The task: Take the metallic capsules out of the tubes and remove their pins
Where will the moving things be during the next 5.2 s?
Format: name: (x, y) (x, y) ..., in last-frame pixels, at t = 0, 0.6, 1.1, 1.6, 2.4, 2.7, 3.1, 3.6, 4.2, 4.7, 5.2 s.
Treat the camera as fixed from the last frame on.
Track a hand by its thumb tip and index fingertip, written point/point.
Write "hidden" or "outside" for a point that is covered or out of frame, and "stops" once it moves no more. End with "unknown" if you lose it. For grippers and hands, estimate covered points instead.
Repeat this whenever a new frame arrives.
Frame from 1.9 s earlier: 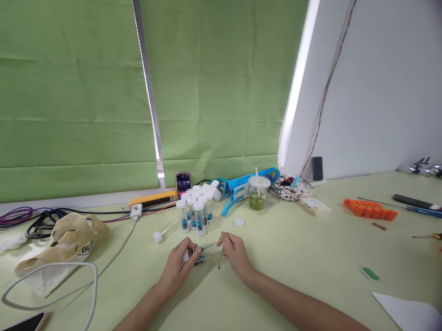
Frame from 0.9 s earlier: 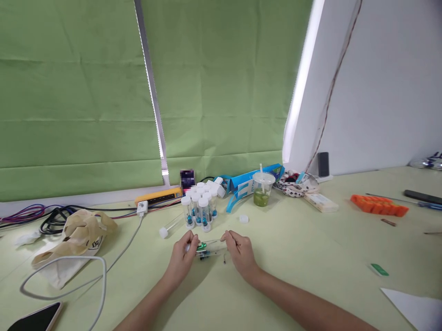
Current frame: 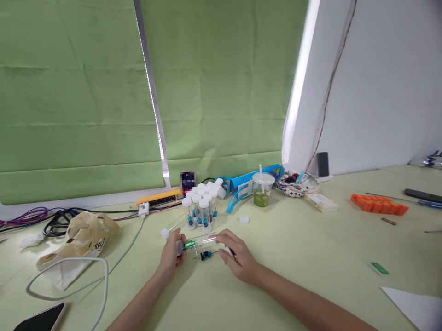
clear tube with white base: (198, 243) (201, 241) (198, 242) (192, 241) (177, 230) (168, 227) (167, 222) (168, 223) (175, 224) (174, 221) (173, 219)
green metallic capsule with pin: (191, 245) (201, 241) (203, 245) (207, 248) (211, 254) (210, 253) (206, 253) (207, 256) stops
white tube cap: (227, 250) (231, 253) (231, 254) (232, 253) (234, 251) (234, 250) (234, 252) (233, 255) (238, 228) hidden hidden
clear tube with white base: hidden hidden hidden hidden hidden hidden hidden hidden hidden (214, 211) (213, 220)
left hand: (180, 229)/(184, 245) (189, 233)/(188, 242) (183, 231)/(185, 241) (177, 230)/(178, 240) (166, 229)/(169, 231) (153, 231)/(157, 229) (160, 227)/(155, 223) (166, 231)/(165, 226) (173, 229)/(169, 223) (181, 237)/(183, 230) (185, 238)/(187, 229)
right hand: (223, 251)/(213, 241) (224, 247)/(216, 245) (225, 247)/(219, 250) (226, 245)/(222, 250) (229, 244)/(223, 250) (229, 242)/(223, 247) (227, 246)/(219, 251) (231, 261)/(222, 257) (237, 232)/(240, 229) (216, 217)/(214, 202) (215, 216)/(216, 208)

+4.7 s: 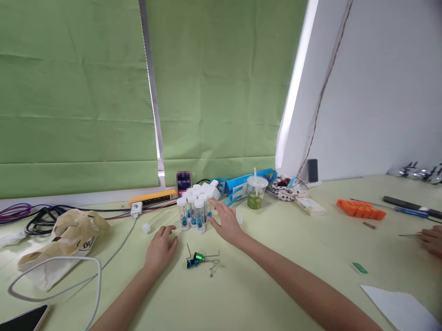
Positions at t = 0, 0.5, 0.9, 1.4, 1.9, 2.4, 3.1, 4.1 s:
clear tube with white base: (209, 211) (208, 221) (205, 233) (204, 240) (191, 238) (192, 244) (193, 243) (180, 246)
blue metallic capsule with pin: (209, 215) (204, 222) (199, 234) (196, 243) (180, 239) (186, 246) (190, 245) (196, 252)
white tube cap: hidden (214, 213) (225, 231) (224, 239) (223, 243) (221, 247) stops
left hand: (175, 237)/(177, 230) (179, 238)/(181, 229) (190, 243)/(193, 229) (189, 240)/(190, 241) (173, 231)/(172, 246) (179, 236)/(177, 251) (176, 233)/(176, 250) (166, 231)/(161, 244)
right hand: (211, 218)/(209, 202) (210, 216)/(211, 209) (219, 222)/(223, 230) (219, 225)/(219, 238) (219, 239)/(211, 236) (211, 255)/(201, 246) (212, 250)/(205, 245) (214, 251)/(210, 253)

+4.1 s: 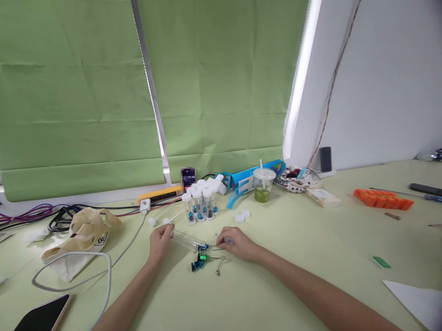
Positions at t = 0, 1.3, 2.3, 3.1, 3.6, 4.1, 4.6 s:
clear tube with white base: (186, 240) (158, 221) (164, 211) stops
white tube cap: (229, 241) (235, 231) (251, 213) stops
clear tube with white base: hidden hidden hidden hidden (208, 205) (215, 211) (203, 233)
black metallic capsule with pin: hidden hidden hidden hidden hidden (211, 213) (192, 234)
white tube cap: hidden hidden hidden hidden (206, 192) (221, 204) (223, 228)
left hand: (173, 226)/(169, 238) (140, 219)/(146, 223) (172, 224)/(169, 217) (181, 234)/(181, 224) (182, 234)/(182, 228) (183, 233)/(185, 228) (192, 236)/(191, 223)
right hand: (221, 245)/(217, 247) (229, 231)/(227, 238) (253, 208)/(251, 208) (248, 211)/(245, 208) (212, 203)/(208, 187) (219, 208)/(218, 199) (219, 216)/(221, 225)

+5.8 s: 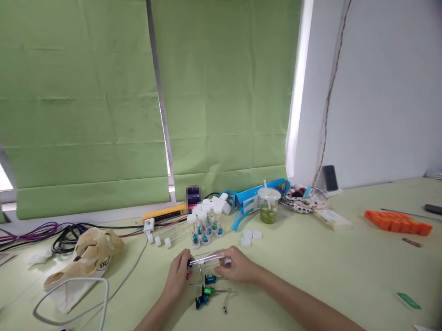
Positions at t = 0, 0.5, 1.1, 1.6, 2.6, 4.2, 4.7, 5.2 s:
clear tube with white base: (206, 259) (205, 261) (202, 256) (186, 261) (154, 248) (171, 228) hidden hidden
black metallic capsule with pin: (193, 263) (192, 261) (199, 257) (203, 268) (204, 276) (199, 265) stops
white tube cap: (227, 262) (227, 261) (233, 255) (234, 255) (233, 254) hidden hidden hidden
clear tube with white base: hidden hidden hidden hidden hidden (217, 219) (227, 230) (220, 244)
blue metallic capsule with pin: hidden hidden hidden hidden hidden (217, 230) (222, 232) (211, 247)
white tube cap: hidden hidden hidden hidden hidden (217, 204) (234, 227) (239, 242)
left hand: (190, 250)/(191, 264) (191, 249)/(191, 262) (185, 245)/(188, 260) (173, 244)/(175, 257) (144, 242)/(153, 243) (170, 241)/(166, 231) (171, 243)/(166, 231) (176, 244)/(173, 232)
right hand: (220, 268)/(213, 266) (217, 271)/(207, 264) (221, 257)/(215, 265) (223, 260)/(222, 268) (223, 265)/(224, 272) (219, 220)/(215, 206) (230, 225)/(230, 223) (236, 229)/(237, 241)

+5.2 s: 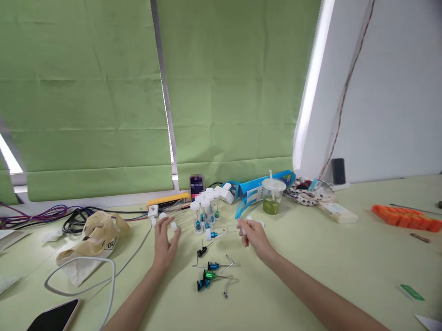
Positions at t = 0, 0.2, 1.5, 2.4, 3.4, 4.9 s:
clear tube with white base: (223, 232) (220, 237) (210, 247) (205, 240) (204, 247) (192, 245)
blue metallic capsule with pin: (214, 234) (209, 237) (205, 246) (191, 242) (199, 249) (215, 256)
white tube cap: (242, 231) (239, 239) (236, 247) (244, 244) (235, 255) (241, 246)
left hand: (179, 230)/(176, 219) (200, 247)/(201, 229) (204, 249)/(204, 246) (188, 235)/(188, 248) (195, 238)/(192, 254) (176, 234)/(172, 248)
right hand: (239, 219)/(240, 230) (236, 226)/(235, 237) (233, 232)/(232, 245) (232, 237)/(226, 239) (231, 256)/(213, 249) (236, 249)/(228, 254)

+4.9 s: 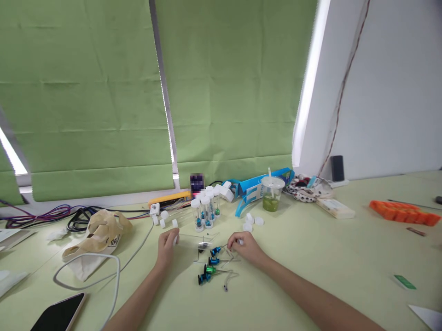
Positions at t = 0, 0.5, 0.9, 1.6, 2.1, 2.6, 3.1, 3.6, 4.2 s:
clear tube with white base: (193, 241) (169, 216) (171, 214) (177, 214) hidden hidden hidden hidden hidden
white tube cap: (240, 242) (245, 238) (253, 221) hidden hidden hidden hidden hidden hidden
clear tube with white base: hidden hidden hidden hidden (208, 214) (220, 224) (218, 233) (212, 243) (202, 241)
blue metallic capsule with pin: hidden hidden hidden hidden (208, 222) (210, 223) (206, 231) (204, 244) (195, 244)
white tube cap: hidden hidden hidden hidden (208, 202) (232, 225) (241, 236) (238, 242) (242, 238)
left hand: (178, 230)/(173, 244) (155, 222)/(158, 231) (169, 221)/(164, 220) (174, 223)/(165, 215) (176, 224)/(171, 216) (182, 229)/(182, 222) (206, 243)/(207, 225) (202, 250)/(204, 240) (191, 241)/(196, 247)
right hand: (236, 244)/(228, 249) (242, 239)/(233, 236) (257, 218)/(254, 216) (245, 219)/(241, 208) (211, 211)/(208, 200) (227, 223)/(227, 224) (234, 223)/(229, 235) (231, 227)/(226, 241) (237, 234)/(231, 231)

